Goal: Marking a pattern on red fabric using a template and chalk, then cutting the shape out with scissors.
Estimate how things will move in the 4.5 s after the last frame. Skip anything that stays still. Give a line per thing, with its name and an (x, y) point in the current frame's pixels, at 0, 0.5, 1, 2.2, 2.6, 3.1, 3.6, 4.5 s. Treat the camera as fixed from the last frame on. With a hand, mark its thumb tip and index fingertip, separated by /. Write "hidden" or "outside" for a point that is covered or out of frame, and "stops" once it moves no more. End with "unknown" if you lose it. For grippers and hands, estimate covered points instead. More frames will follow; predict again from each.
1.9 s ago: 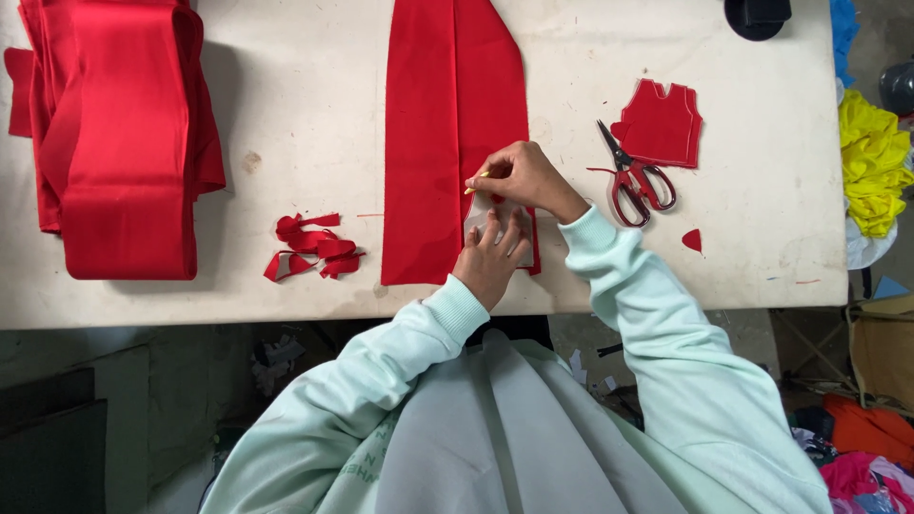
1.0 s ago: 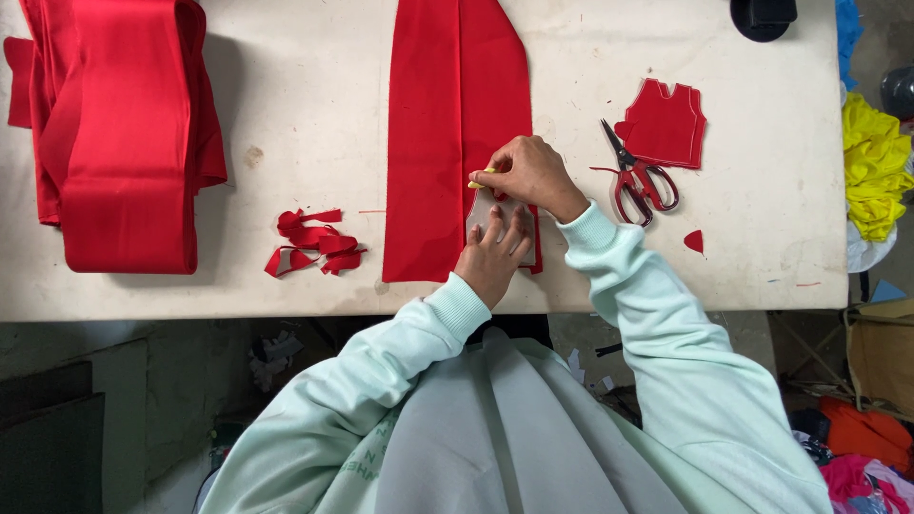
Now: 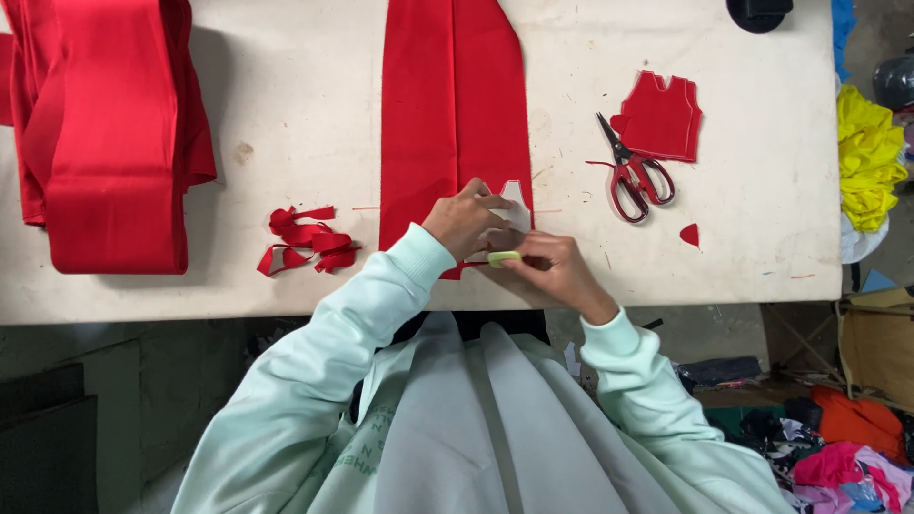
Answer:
yellow tailor's chalk: (501, 258) (479, 269) (479, 266) (507, 262) (520, 262) (536, 261) (554, 252) (546, 255)
left hand: (484, 243)/(505, 228) (482, 242)/(504, 224) (479, 249)/(504, 225) (479, 250)/(505, 225) (479, 253)/(505, 226) (479, 253)/(504, 226) (498, 248)/(511, 220) (506, 248)/(515, 215)
right hand: (503, 263)/(510, 265) (482, 273)/(488, 267) (482, 274)/(485, 267) (509, 274)/(516, 268) (525, 273)/(529, 267) (538, 268)/(542, 265) (544, 262)/(559, 264) (535, 255)/(545, 273)

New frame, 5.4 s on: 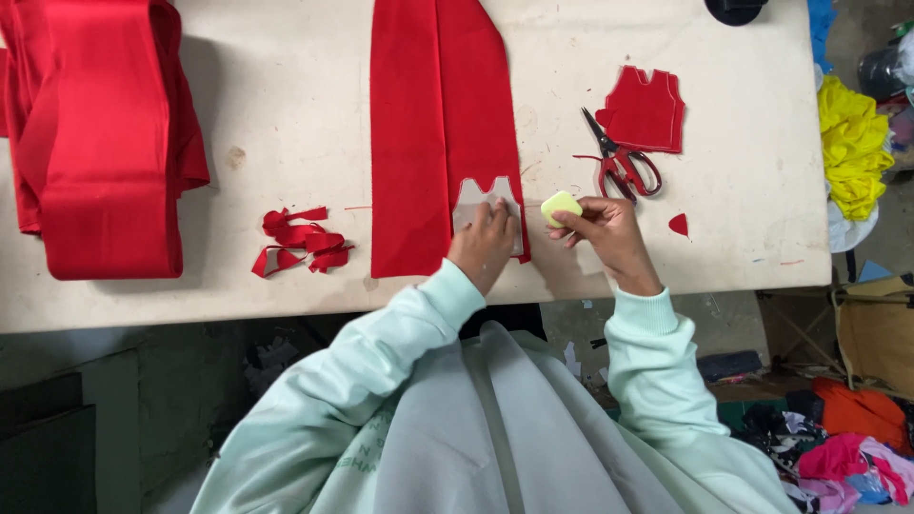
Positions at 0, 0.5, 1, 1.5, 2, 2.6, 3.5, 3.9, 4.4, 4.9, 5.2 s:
yellow tailor's chalk: (560, 208) (471, 217) (456, 252) (455, 252) (454, 245) (451, 226) (451, 204) (453, 193) (553, 191) (477, 257) (465, 257)
left hand: (501, 237)/(506, 218) (546, 289)/(521, 229) (548, 283)/(505, 249) (542, 286)/(513, 243) (542, 286)/(515, 238) (544, 289)/(516, 228) (547, 290)/(516, 220) (539, 288)/(515, 221) (476, 234)/(496, 224) (469, 236)/(495, 219) (468, 234)/(496, 220)
right hand: (552, 215)/(557, 220) (472, 225)/(475, 221) (462, 247)/(457, 253) (463, 247)/(459, 253) (463, 235)/(458, 244) (464, 219)/(456, 228) (461, 198)/(453, 207) (469, 188)/(460, 191) (543, 216)/(553, 201) (469, 267)/(481, 264) (459, 264)/(467, 248)

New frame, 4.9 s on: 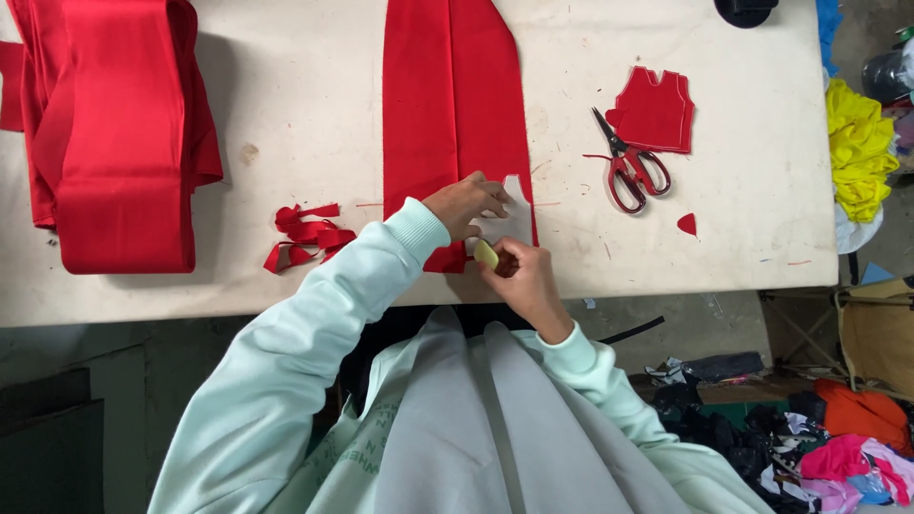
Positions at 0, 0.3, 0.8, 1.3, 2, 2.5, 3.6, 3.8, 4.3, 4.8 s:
yellow tailor's chalk: (486, 254) (473, 253) (471, 252) (469, 256) hidden hidden (559, 189) stops
grey vest-shaped template: (504, 218) (504, 219) (505, 220) (505, 221) (504, 219) (504, 218) (500, 222) (499, 220) (499, 220) (569, 131)
left hand: (477, 233)/(503, 216) (476, 231)/(503, 218) (474, 228)/(505, 216) (474, 226)/(503, 215) (476, 228)/(505, 217) (475, 227)/(504, 216) (481, 247)/(507, 215) (486, 245)/(505, 190) (443, 214)/(410, 162) (436, 203)/(399, 161)
right hand: (476, 263)/(488, 261) (467, 261)/(475, 245) (463, 261)/(466, 241) (466, 260)/(465, 243) (479, 261)/(475, 260) (489, 262)/(485, 264) (547, 199)/(565, 167) (550, 194)/(574, 180) (487, 262)/(514, 205) (578, 147)/(606, 105)

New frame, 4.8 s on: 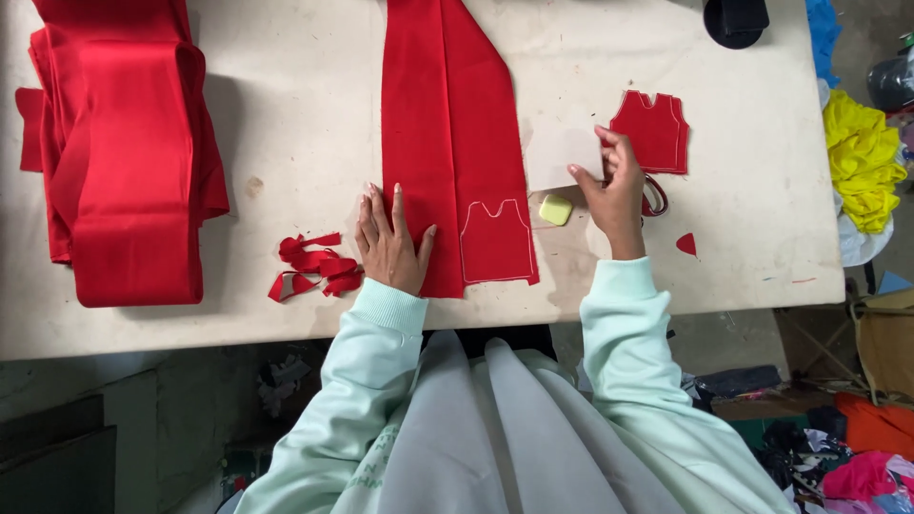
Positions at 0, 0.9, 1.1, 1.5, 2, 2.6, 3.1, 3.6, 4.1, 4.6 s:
red-handled scissors: (646, 190) (619, 180) (613, 186) (611, 211) (553, 234) (547, 249) (540, 241) (537, 238) (551, 254) (529, 284)
left hand: (434, 227)/(397, 187) (433, 229)/(403, 185) (432, 229)/(386, 172) (432, 230)/(389, 181) (427, 265)/(438, 238) (418, 271)/(415, 239) (458, 337)/(394, 290) (480, 271)/(472, 239) (498, 248)/(471, 214) (502, 239)/(462, 202)
right hand: (573, 169)/(598, 128) (618, 207)/(637, 185) (618, 215)/(637, 185) (611, 245)/(623, 204) (551, 246)/(550, 234) (527, 257)/(537, 250) (511, 259)/(536, 238) (507, 253)/(531, 230) (539, 264)/(537, 252) (514, 313)/(513, 283)

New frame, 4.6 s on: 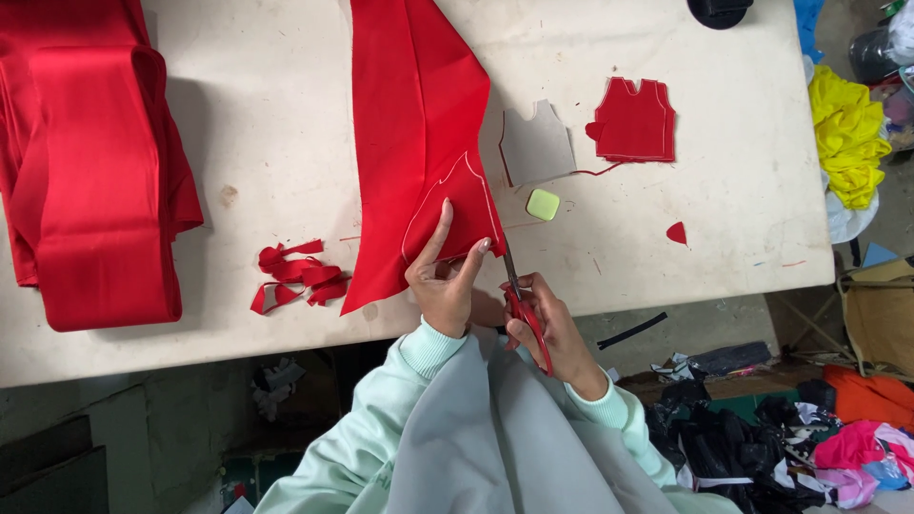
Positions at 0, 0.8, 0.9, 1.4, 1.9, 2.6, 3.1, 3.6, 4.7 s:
red-handled scissors: (518, 296) (520, 295) (524, 287) (517, 189) (575, 157) (554, 257) (543, 318) (487, 171) (523, 246)
long red fabric piece: (424, 154) (423, 161) (427, 163) (423, 162) (462, 149) (486, 186) (481, 175) (477, 139) (503, 120)
left hand: (490, 245)/(447, 208) (474, 281)/(445, 249) (480, 290)/(448, 250) (468, 300)/(421, 240) (413, 236)/(393, 199) (422, 243)/(411, 203) (413, 214)/(391, 165) (436, 183)/(422, 125) (428, 156)/(422, 119)
right hand: (505, 321)/(504, 288) (525, 297)/(505, 308) (530, 286)/(513, 299) (500, 196)/(500, 203) (510, 163)/(561, 141) (522, 279)/(544, 249) (579, 344)/(519, 297) (473, 190)/(496, 156) (533, 243)/(509, 262)

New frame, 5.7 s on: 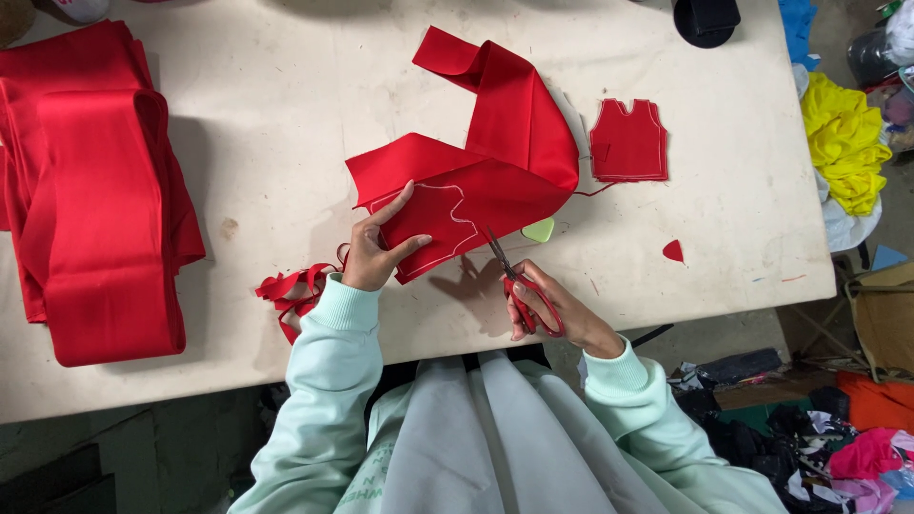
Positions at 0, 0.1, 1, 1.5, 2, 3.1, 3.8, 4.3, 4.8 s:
left hand: (435, 239)/(415, 185) (436, 241)/(416, 184) (434, 240)/(412, 183) (433, 244)/(410, 188) (432, 243)/(409, 188) (483, 290)/(436, 250) (479, 245)/(449, 226) stops

